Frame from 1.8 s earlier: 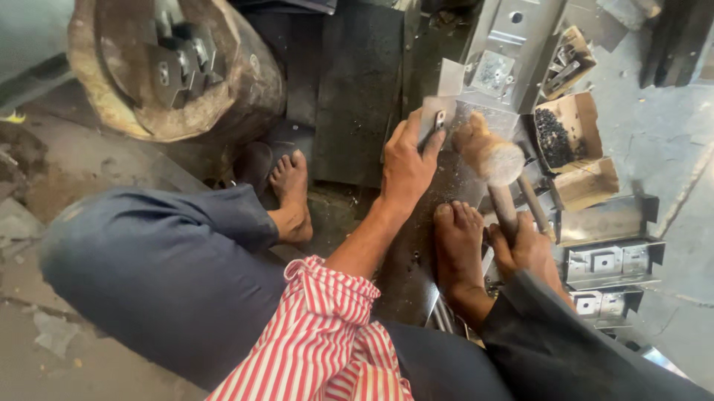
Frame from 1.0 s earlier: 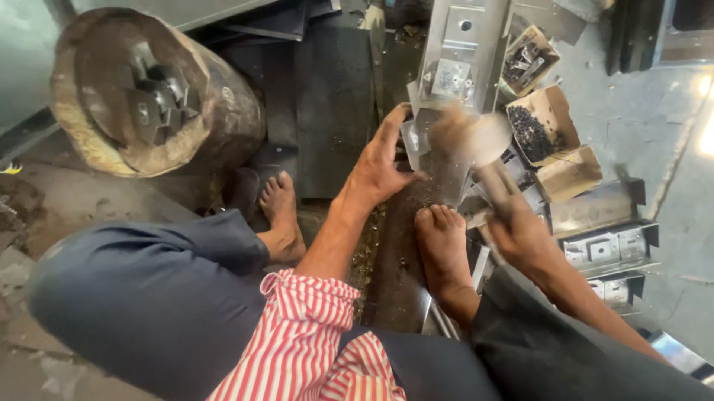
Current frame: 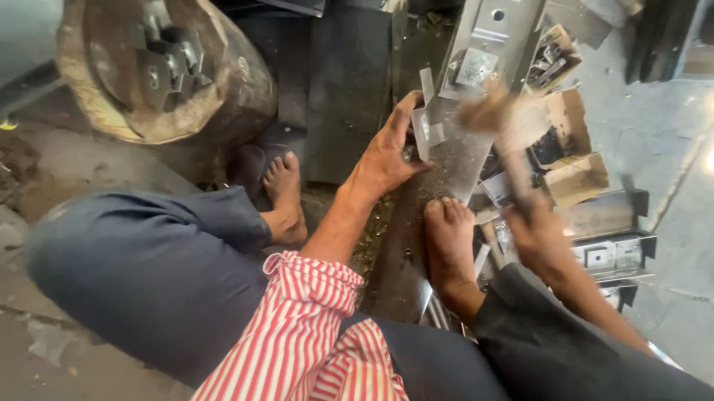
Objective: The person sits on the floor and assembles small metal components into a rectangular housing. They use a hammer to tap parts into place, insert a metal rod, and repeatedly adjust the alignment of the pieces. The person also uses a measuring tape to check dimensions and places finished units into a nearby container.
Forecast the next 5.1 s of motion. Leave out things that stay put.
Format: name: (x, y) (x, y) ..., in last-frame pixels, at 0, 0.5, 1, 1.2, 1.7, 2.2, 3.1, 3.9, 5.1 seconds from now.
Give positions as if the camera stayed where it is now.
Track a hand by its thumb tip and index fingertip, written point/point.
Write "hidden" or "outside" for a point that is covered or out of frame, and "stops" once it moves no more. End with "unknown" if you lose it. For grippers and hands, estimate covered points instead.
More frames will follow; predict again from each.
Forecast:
wooden mallet: (508, 139) (598, 238) (540, 132) (487, 155) (485, 154) (442, 167) (441, 186) hidden hidden
octagonal metal latch plate with bent tab: (425, 125) (423, 116) (419, 124) (420, 124) (410, 154) hidden hidden (392, 125) (560, 68)
left hand: (436, 163)/(417, 86) (435, 162)/(415, 87) (431, 166)/(410, 91) (430, 166)/(411, 87) (407, 128)/(404, 125) (417, 118)/(419, 129) (419, 98)/(420, 113) (398, 71)/(396, 81) (457, 79)/(456, 38)
right hand: (516, 214)/(519, 213) (453, 218)/(461, 216) (424, 216)/(424, 213) (471, 204)/(479, 198) (488, 221)/(498, 219) (491, 216)/(502, 200) (478, 221)/(474, 202) (428, 223)/(430, 218) (587, 102)/(579, 102)

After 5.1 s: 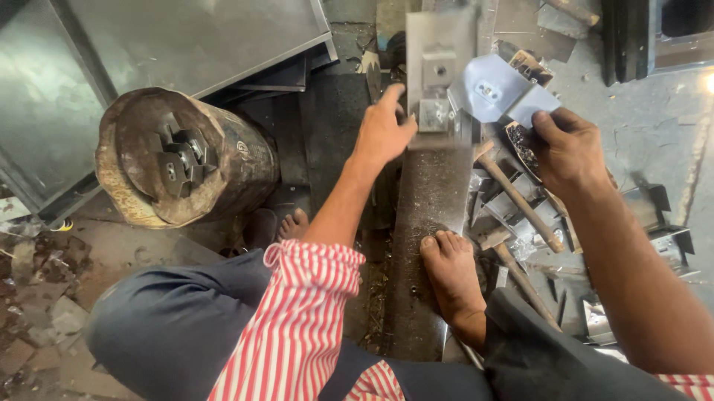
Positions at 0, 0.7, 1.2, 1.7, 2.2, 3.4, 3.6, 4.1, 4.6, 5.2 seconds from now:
octagonal metal latch plate with bent tab: (502, 91) (447, 158) (451, 165) (451, 165) (451, 165) (451, 165) (451, 165) (451, 165) (451, 165) (448, 171)
rectangular sheet-metal lock housing: (440, 80) (441, 164) (444, 166) (444, 168) (446, 170) (448, 169) (447, 168) (447, 168) (446, 168) (442, 172)
left hand: (413, 121)/(403, 87) (413, 182)/(393, 157) (413, 220)/(399, 179) (411, 225)/(400, 184) (410, 226)/(400, 184) (418, 225)/(391, 170) (433, 220)/(394, 173) (436, 218)/(398, 175) (434, 214)/(397, 176) (429, 215)/(394, 184)
right hand: (538, 114)/(532, 116) (487, 158)/(492, 163) (456, 230)/(467, 197) (448, 235)/(453, 194) (446, 234)/(453, 195) (449, 234)/(454, 197) (447, 233)/(453, 196) (447, 234)/(453, 197) (446, 233)/(452, 196) (492, 177)/(490, 180)

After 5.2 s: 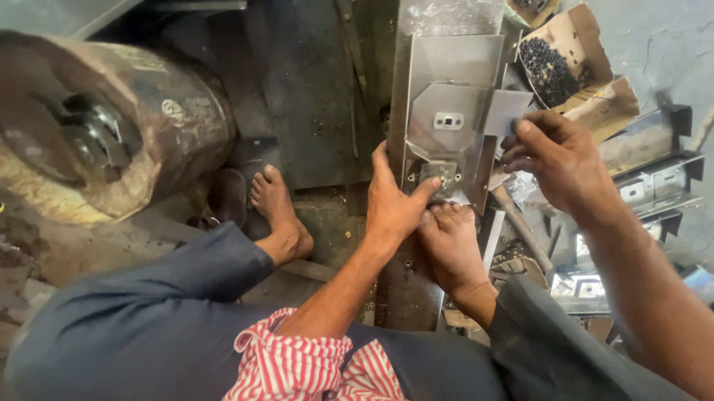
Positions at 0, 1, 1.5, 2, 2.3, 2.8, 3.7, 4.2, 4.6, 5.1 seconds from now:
octagonal metal latch plate with bent tab: (459, 118) (459, 117) (461, 111) (461, 111) (429, 100) (384, 106) (451, 88) stops
rectangular sheet-metal lock housing: (451, 120) (450, 119) (451, 114) (472, 133) (437, 125) (424, 87) (455, 83) (462, 58) (453, 57) (469, 55)
small angled metal plate: hidden hidden hidden hidden hidden hidden (568, 196) (518, 169) (445, 131) (446, 128)
left hand: (436, 180)/(390, 139) (438, 179)/(394, 138) (443, 176)/(397, 135) (431, 153)/(426, 124) (401, 154)/(423, 131) (473, 126)/(463, 119) (407, 178)/(388, 86) (409, 153)/(396, 75) (405, 153)/(387, 69) (413, 145)/(404, 70)
right hand: (518, 128)/(513, 129) (508, 119)/(503, 119) (516, 145)/(514, 146) (503, 203)/(526, 164) (507, 207)/(522, 198) (548, 193)/(542, 190) (558, 196)/(562, 198) (462, 155)/(474, 148) (450, 148)/(466, 126) (453, 141)/(457, 114)

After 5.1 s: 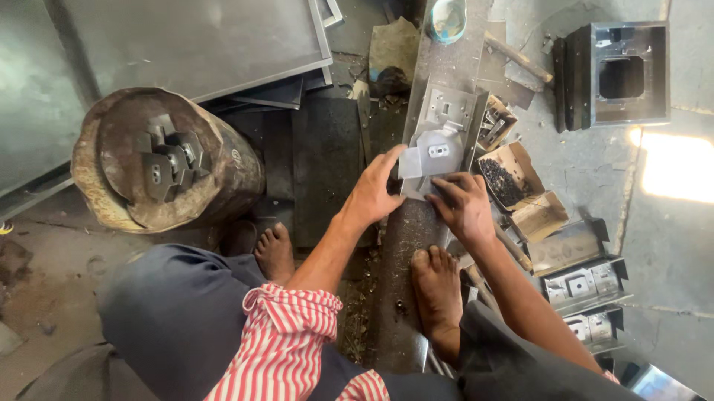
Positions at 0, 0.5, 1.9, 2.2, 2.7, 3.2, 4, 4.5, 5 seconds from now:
octagonal metal latch plate with bent tab: (432, 154) (432, 154) (434, 147) (444, 139) (447, 130) (433, 142) stops
small angled metal plate: (427, 187) (427, 182) (434, 182) (442, 175) (444, 167) (433, 178) (431, 180) stops
left hand: (404, 197)/(402, 143) (412, 188)/(403, 137) (427, 181)/(409, 138) (434, 174)/(414, 128) (432, 166)/(414, 116) (425, 181)/(400, 137) (425, 182)/(399, 139) stops
right hand: (432, 197)/(435, 179) (431, 193)/(436, 176) (420, 276)/(414, 266) (452, 221)/(455, 215) (449, 192)/(454, 190) (454, 192)/(453, 191) (441, 256)/(443, 260) (457, 267)/(458, 269) (492, 266)/(495, 265)

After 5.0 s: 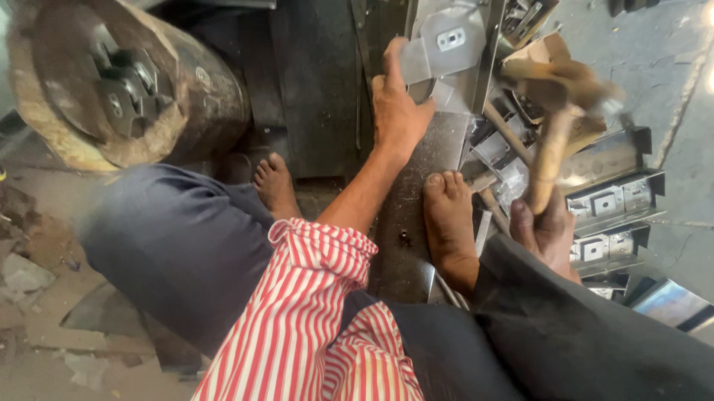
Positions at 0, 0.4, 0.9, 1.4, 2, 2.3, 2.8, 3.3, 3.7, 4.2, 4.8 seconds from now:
metal hammer with yellowish wooden handle: (554, 134) (552, 128) (485, 179) (474, 177) (474, 177) (474, 177) (473, 180) (521, 148) (527, 121) (498, 132) (438, 146)
left hand: (436, 100)/(401, 42) (441, 90)/(400, 40) (434, 98)/(401, 43) (431, 97)/(399, 39) (446, 88)/(402, 40) (438, 95)/(401, 39) (438, 94)/(400, 40) (436, 92)/(401, 32) (433, 101)/(399, 40) (433, 93)/(394, 38) (428, 99)/(395, 39)
right hand: (518, 199)/(522, 198) (507, 192)/(517, 184) (493, 198)/(503, 180) (414, 234)/(398, 228) (454, 107)/(460, 97) (454, 106)/(460, 93) (487, 198)/(498, 194) (519, 181)/(521, 180) (527, 172)/(522, 168) (506, 181)/(513, 176) (465, 115)/(472, 97)

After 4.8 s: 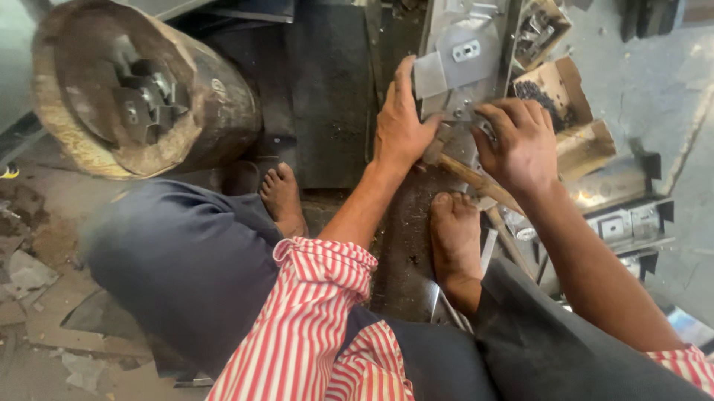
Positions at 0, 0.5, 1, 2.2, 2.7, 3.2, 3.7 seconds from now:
octagonal metal latch plate with bent tab: (460, 56) (453, 52) (451, 52) (449, 52) (445, 62) (448, 56) (463, 36)
rectangular sheet-metal lock housing: (469, 50) (463, 43) (461, 45) (457, 56) (457, 76) (457, 68) (478, 53)
metal hammer with yellowish wooden handle: (482, 184) (482, 184) (466, 181) (487, 192) (472, 194) stops
small angled metal plate: (459, 108) (456, 101) (455, 102) (455, 99) (452, 97) (452, 101) (474, 78)
left hand: (438, 114)/(408, 54) (438, 110)/(404, 49) (437, 109)/(405, 49) (437, 93)/(401, 40) (429, 105)/(398, 50) (425, 107)/(401, 48) (441, 89)/(419, 28)
right hand: (475, 132)/(483, 115) (450, 147)/(452, 136) (476, 203)/(490, 191) (495, 223)/(503, 216) (437, 238)/(428, 221) (411, 243)/(410, 244) (482, 148)/(484, 137)

